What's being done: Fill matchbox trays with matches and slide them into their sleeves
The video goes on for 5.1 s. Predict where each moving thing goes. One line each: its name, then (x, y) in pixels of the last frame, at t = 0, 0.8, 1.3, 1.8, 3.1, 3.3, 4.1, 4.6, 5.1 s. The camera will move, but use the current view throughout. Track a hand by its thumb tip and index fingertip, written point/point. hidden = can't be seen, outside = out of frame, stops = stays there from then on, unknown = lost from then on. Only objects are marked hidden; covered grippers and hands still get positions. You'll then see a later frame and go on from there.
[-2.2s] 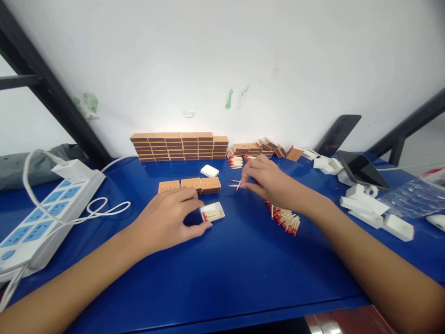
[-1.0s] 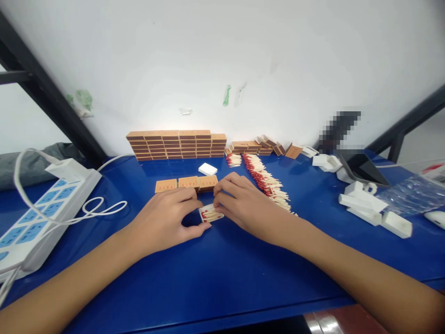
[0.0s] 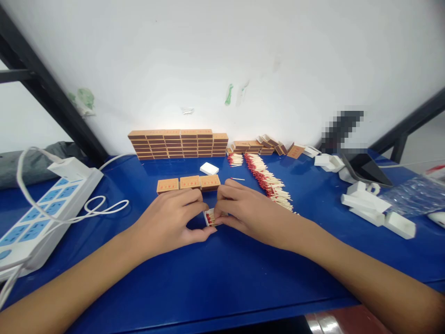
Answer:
white matchbox tray: (212, 217) (215, 223) (216, 223) (216, 224) (218, 224) (219, 223) (218, 222) (214, 215) (214, 216)
red-tipped match: (238, 179) (238, 179) (238, 179) (238, 179) (238, 179) (238, 179) (237, 179) (230, 188) (214, 212)
right hand: (216, 217)/(218, 223) (222, 223)/(226, 228) (222, 222)/(227, 228) (228, 219)/(230, 228) (224, 223)/(228, 226) (231, 198)/(233, 199) (241, 179)/(241, 182) (236, 185)/(236, 189) (219, 213)/(220, 216)

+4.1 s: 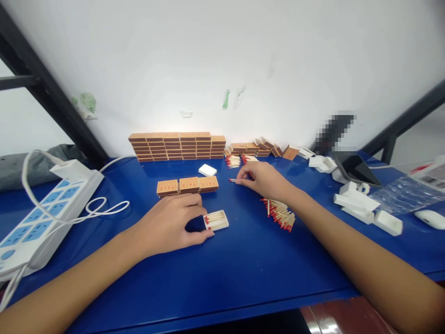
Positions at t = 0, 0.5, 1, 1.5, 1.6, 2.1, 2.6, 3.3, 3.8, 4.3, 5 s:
white matchbox tray: (216, 221) (213, 214) stops
red-tipped match: (235, 180) (228, 188) (213, 211) hidden hidden hidden hidden hidden hidden hidden hidden
red-tipped match: hidden hidden hidden hidden hidden (232, 171) (211, 203) hidden hidden hidden hidden
left hand: (211, 229)/(207, 220) (209, 222)/(205, 213) (209, 221)/(205, 212) (209, 222)/(205, 213) (210, 223)/(205, 213) (209, 222)/(204, 212) (207, 217)/(203, 207) (208, 220)/(205, 209) stops
right hand: (239, 180)/(239, 183) (234, 186)/(234, 190) (217, 212)/(218, 216) (239, 169)/(239, 169) (238, 169)/(237, 168) (237, 169)/(239, 173) (217, 202)/(219, 206) (239, 167)/(236, 167) (238, 166)/(235, 167) (238, 166)/(236, 167) (236, 170)/(237, 172)

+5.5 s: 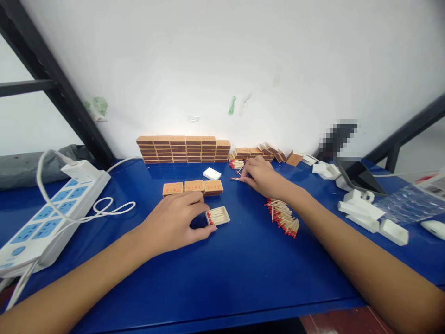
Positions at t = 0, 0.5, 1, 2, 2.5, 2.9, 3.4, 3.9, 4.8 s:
red-tipped match: (236, 179) (238, 183) (238, 184) (216, 210) hidden hidden hidden hidden hidden
red-tipped match: hidden (240, 174) (240, 174) (240, 174) (241, 174) (240, 175) (240, 179) (216, 209) hidden
right hand: (241, 177)/(244, 180) (243, 179)/(244, 182) (245, 183)/(247, 186) (222, 208)/(223, 212) (244, 172)/(244, 172) (242, 174)/(243, 176) (243, 176)/(246, 180) (220, 208)/(222, 211) (243, 171)/(240, 172)

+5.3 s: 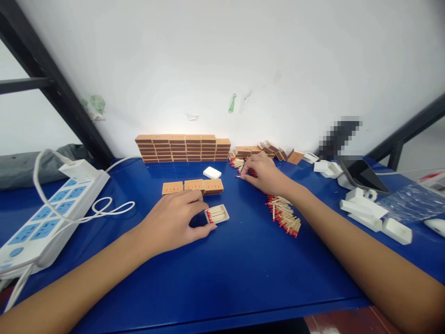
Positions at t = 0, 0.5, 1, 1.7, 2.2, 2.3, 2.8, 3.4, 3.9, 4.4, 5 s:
red-tipped match: (240, 176) (240, 179) (236, 185) hidden hidden hidden hidden hidden hidden hidden hidden
red-tipped match: hidden hidden hidden hidden (242, 176) (242, 178) (237, 179) (235, 187) (231, 195) (217, 211) hidden
right hand: (242, 175)/(243, 177) (243, 179)/(245, 178) (241, 184)/(243, 187) (240, 178)/(240, 181) (247, 175)/(245, 177) (245, 176)/(246, 179) (238, 180)/(244, 183) (235, 188)/(240, 188) (234, 192)/(235, 196) (223, 207)/(224, 210) (247, 172)/(243, 173)

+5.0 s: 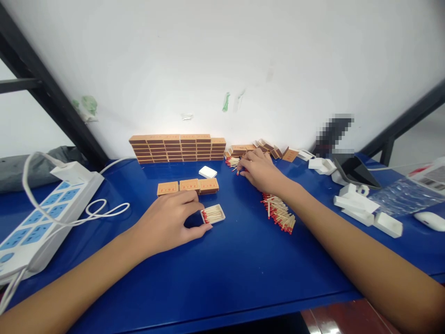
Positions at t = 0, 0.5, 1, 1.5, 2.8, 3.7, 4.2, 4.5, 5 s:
red-tipped match: (238, 173) (237, 177) (210, 207) hidden hidden hidden hidden hidden hidden
red-tipped match: hidden (235, 169) (235, 169) (236, 168) (215, 202) hidden hidden hidden hidden
right hand: (242, 171)/(239, 172) (236, 173)/(238, 175) (213, 204)/(212, 210) (241, 165)/(236, 165) (220, 200)/(223, 202) (222, 195)/(223, 200) (240, 170)/(241, 174) (236, 165)/(239, 168) (231, 172)/(234, 175)

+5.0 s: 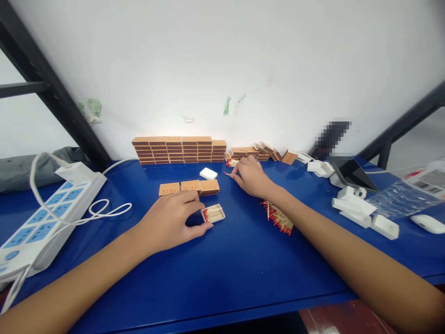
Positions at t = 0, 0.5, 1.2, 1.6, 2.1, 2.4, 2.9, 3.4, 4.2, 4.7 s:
red-tipped match: (229, 174) (223, 192) (212, 212) hidden hidden hidden hidden hidden hidden hidden
red-tipped match: hidden hidden hidden hidden (231, 171) (233, 176) (233, 178) (211, 205) hidden hidden
red-tipped match: hidden hidden hidden hidden hidden (232, 170) (232, 170) (232, 170) (232, 170) (226, 188)
right hand: (231, 174)/(235, 177) (231, 188)/(234, 194) (215, 209)/(215, 213) (239, 165)/(238, 164) (237, 168)/(237, 173) (239, 172)/(238, 176) (238, 176)/(238, 180) (219, 204)/(220, 209) (237, 169)/(237, 174) (233, 182)/(233, 188)

